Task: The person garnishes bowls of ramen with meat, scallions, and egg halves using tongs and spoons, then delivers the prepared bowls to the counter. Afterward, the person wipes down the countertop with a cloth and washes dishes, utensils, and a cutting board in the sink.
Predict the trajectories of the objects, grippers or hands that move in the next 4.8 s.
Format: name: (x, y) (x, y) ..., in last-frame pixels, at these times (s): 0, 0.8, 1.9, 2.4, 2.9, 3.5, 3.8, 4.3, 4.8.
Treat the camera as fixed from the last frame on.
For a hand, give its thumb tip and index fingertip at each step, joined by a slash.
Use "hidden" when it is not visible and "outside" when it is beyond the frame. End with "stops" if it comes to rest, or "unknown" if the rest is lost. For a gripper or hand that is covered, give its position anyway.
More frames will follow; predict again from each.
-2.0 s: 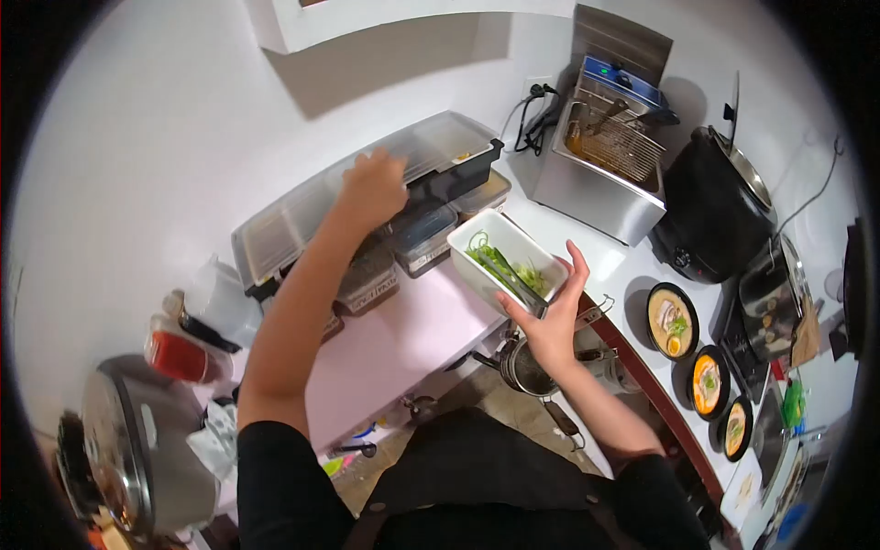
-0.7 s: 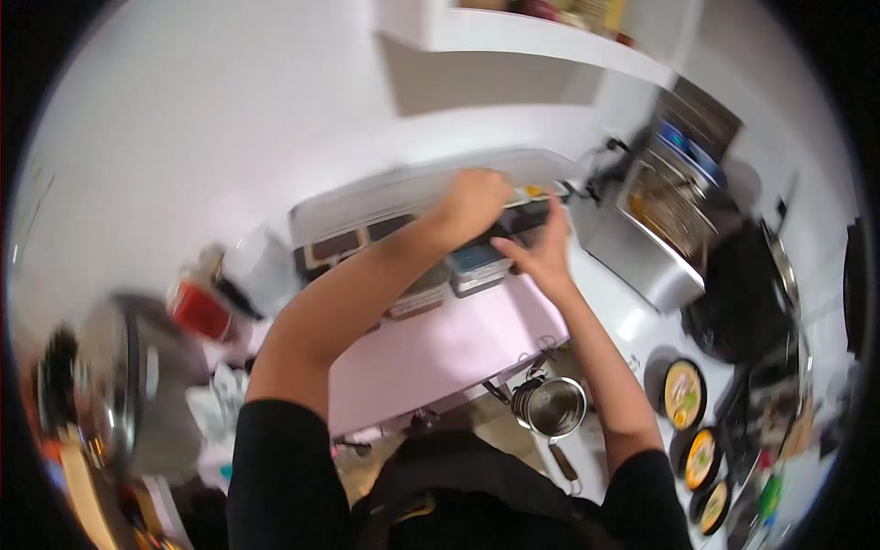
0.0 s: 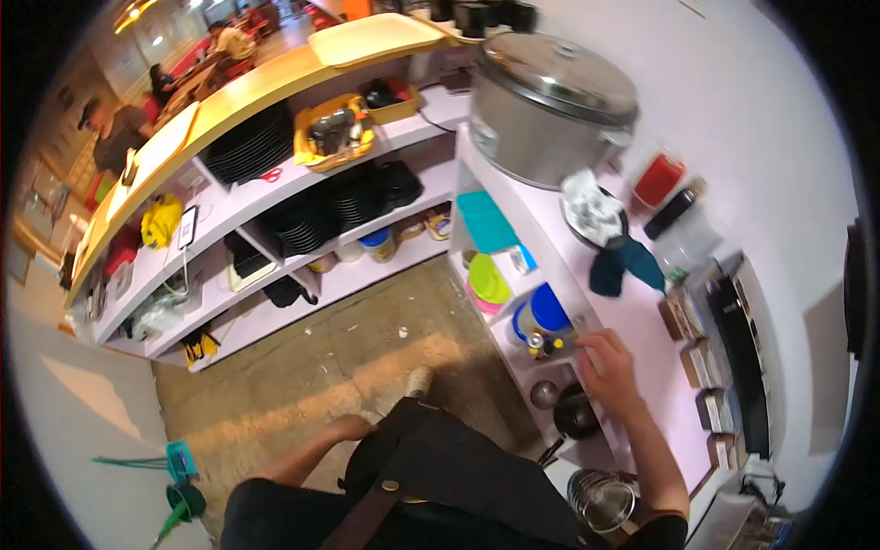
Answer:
black soup spoon: hidden (383, 97) (263, 468) outside outside outside outside hidden hidden
black soup spoon: hidden (368, 86) (260, 488) outside outside outside outside outside outside
black soup spoon: hidden (381, 95) (261, 472) outside outside outside outside outside outside
left hand: (379, 430)/(373, 430) (293, 307)/(287, 303) (279, 464)/(282, 454) outside outside outside outside outside outside
right hand: (585, 357)/(584, 342) (400, 103)/(399, 97) (284, 461)/(284, 464) outside outside outside outside outside outside

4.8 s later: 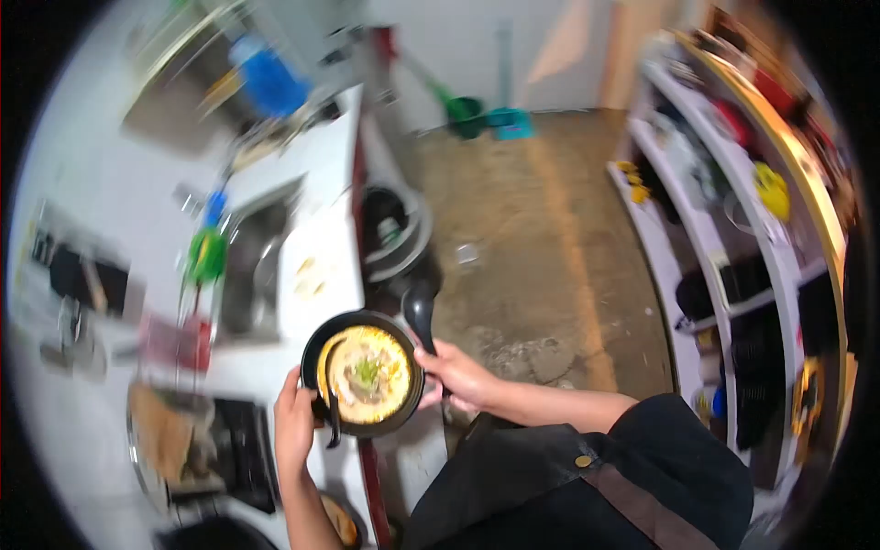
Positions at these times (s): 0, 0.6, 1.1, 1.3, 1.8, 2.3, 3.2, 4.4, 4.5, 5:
black soup spoon: (329, 378) (757, 211) (835, 190) (834, 181) (826, 167) (830, 174) stops
black soup spoon: (419, 313) (793, 235) hidden hidden hidden (845, 242) (842, 323) outside outside outside
black bowl of yellow ramen: (363, 373) (741, 228) (824, 205) (826, 201) (821, 184) (802, 143) stops
left hand: (306, 392)/(305, 368) (747, 193)/(740, 188) (822, 177)/(817, 181) (822, 173)/(819, 175) (831, 193)/(833, 184) (830, 239)/(832, 236) (831, 239)/(833, 235) outside outside outside
right hand: (414, 347)/(399, 344) (790, 246)/(778, 236) unknown

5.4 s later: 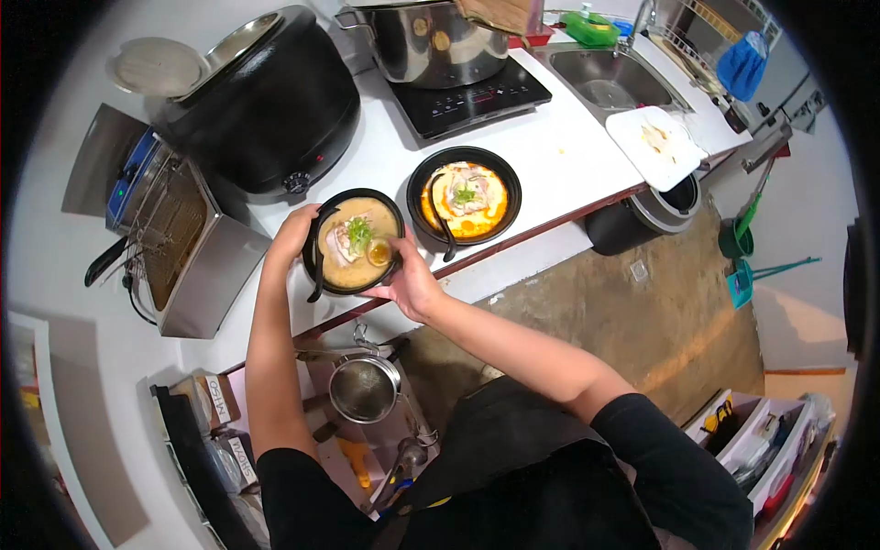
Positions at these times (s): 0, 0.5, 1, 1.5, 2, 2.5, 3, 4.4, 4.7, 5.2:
black soup spoon: (435, 206) hidden hidden hidden hidden hidden hidden (487, 230) (638, 293) (734, 417)
black soup spoon: (319, 250) (347, 260) (753, 477) hidden hidden hidden hidden hidden hidden hidden
black bowl of ramen with egg: (355, 242) (430, 275) (749, 497) hidden hidden hidden hidden hidden hidden hidden
black bowl of orange ramen: (465, 197) (465, 197) (465, 197) (465, 197) (465, 197) (465, 197) (465, 197) (551, 206) (697, 301) (760, 432)
left hand: (313, 209)/(328, 204) (340, 190)/(353, 192) (785, 418)/(774, 395) unknown
right hand: (391, 236)/(388, 219) (501, 287)/(479, 241) (749, 534)/(761, 496) unknown

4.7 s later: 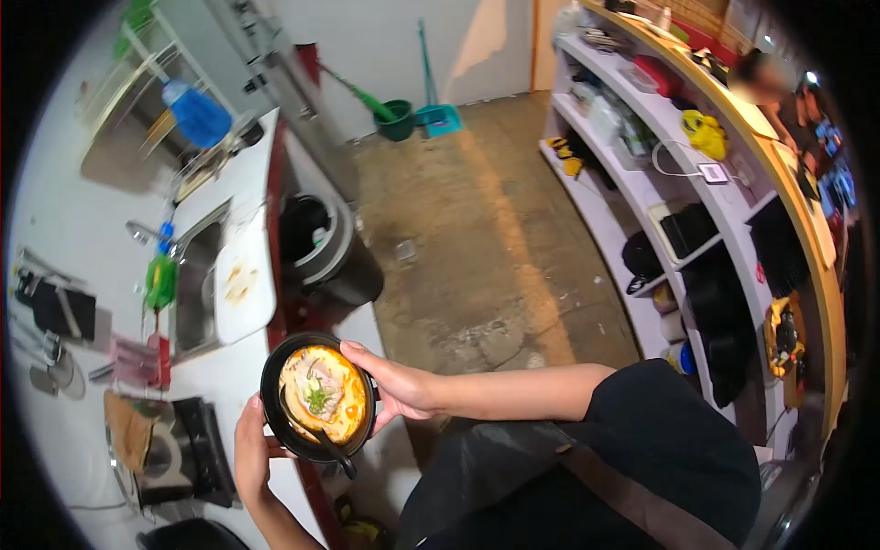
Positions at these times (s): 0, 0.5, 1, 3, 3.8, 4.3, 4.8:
black soup spoon: (322, 437) (541, 242) (605, 143) hidden hidden hidden hidden
black bowl of orange ramen: (319, 396) (564, 199) (622, 128) hidden hidden hidden hidden
left hand: (252, 399)/(268, 393) (489, 178)/(484, 197) (593, 85)/(577, 108) (463, 313)/(453, 314) unknown
right hand: (348, 339)/(328, 349) (598, 173)/(557, 188) (665, 132)/(631, 129) (530, 19)/(526, 17) (97, 460)/(95, 463) (148, 445)/(144, 448) (175, 429)/(173, 432)

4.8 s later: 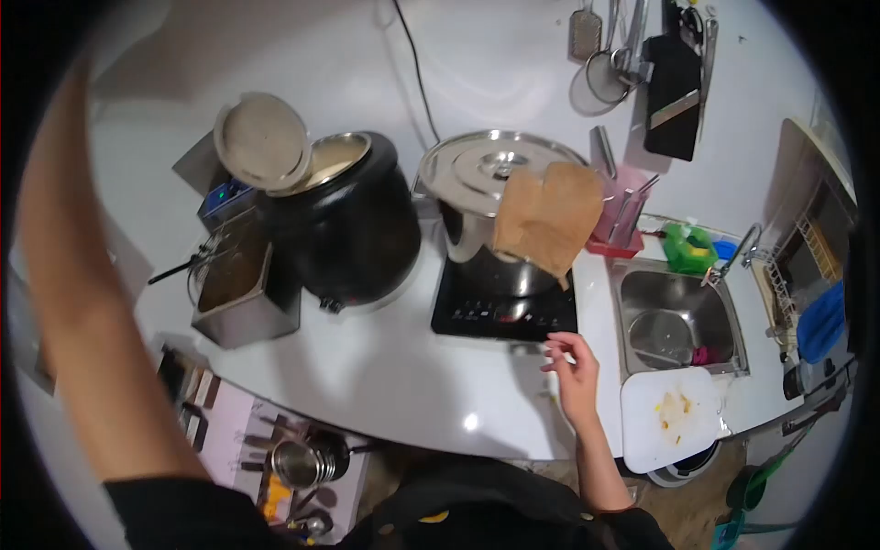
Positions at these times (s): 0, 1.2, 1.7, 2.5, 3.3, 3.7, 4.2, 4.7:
round metal soup kettle lid: (263, 140) (269, 114) (322, 163) (299, 182) (299, 182) hidden hidden hidden
dark teal cloth: hidden hidden hidden outside outside (392, 429) (367, 365) (600, 342)
right hand: (555, 348)/(550, 338) (604, 528)/(606, 521) (576, 497)/(576, 493) (386, 514)/(380, 512) outside (609, 535)/(605, 530) (668, 486)/(671, 484) (679, 467)/(674, 465)

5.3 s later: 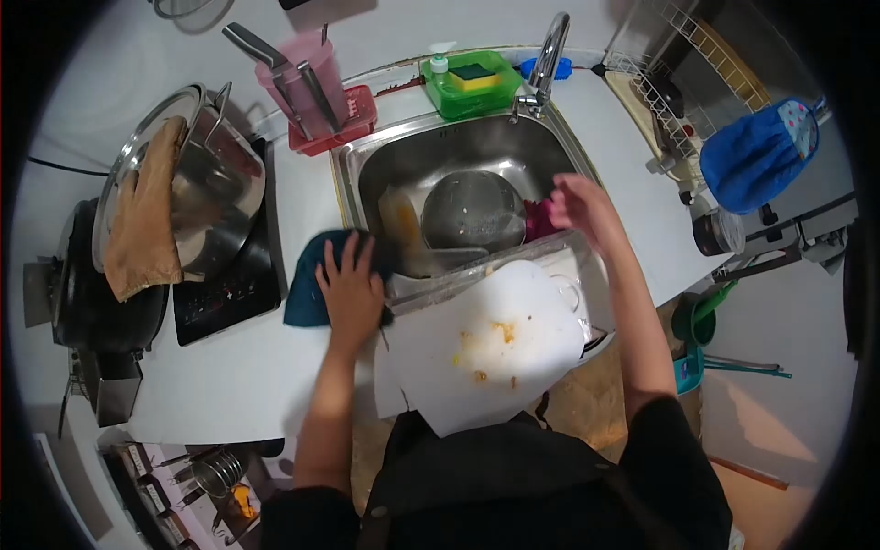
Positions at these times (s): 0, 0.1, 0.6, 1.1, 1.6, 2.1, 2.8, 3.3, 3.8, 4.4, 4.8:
dark teal cloth: (334, 278) (323, 206) (332, 279) (527, 179) (500, 165) (516, 176) (534, 148) (512, 135) (492, 148) (513, 156) (495, 139)
left hand: (371, 267)/(368, 234) (357, 198)/(353, 169) (340, 260)/(335, 250) (531, 111)/(537, 113) (550, 128)/(538, 131) (522, 111)/(508, 101) (545, 147)/(531, 144) (524, 113)/(518, 101) (506, 134)/(514, 119) (544, 164)/(534, 160) (533, 154)/(529, 162)
right hand: (568, 185)/(558, 188) (536, 131)/(531, 130) (504, 113)/(492, 122) (538, 117)/(537, 119) (507, 141)/(497, 153) (504, 96)/(488, 114) (533, 145)/(524, 144) (504, 152)/(498, 128) (506, 140)/(490, 123) (489, 104)/(487, 102) (476, 117)/(489, 117)

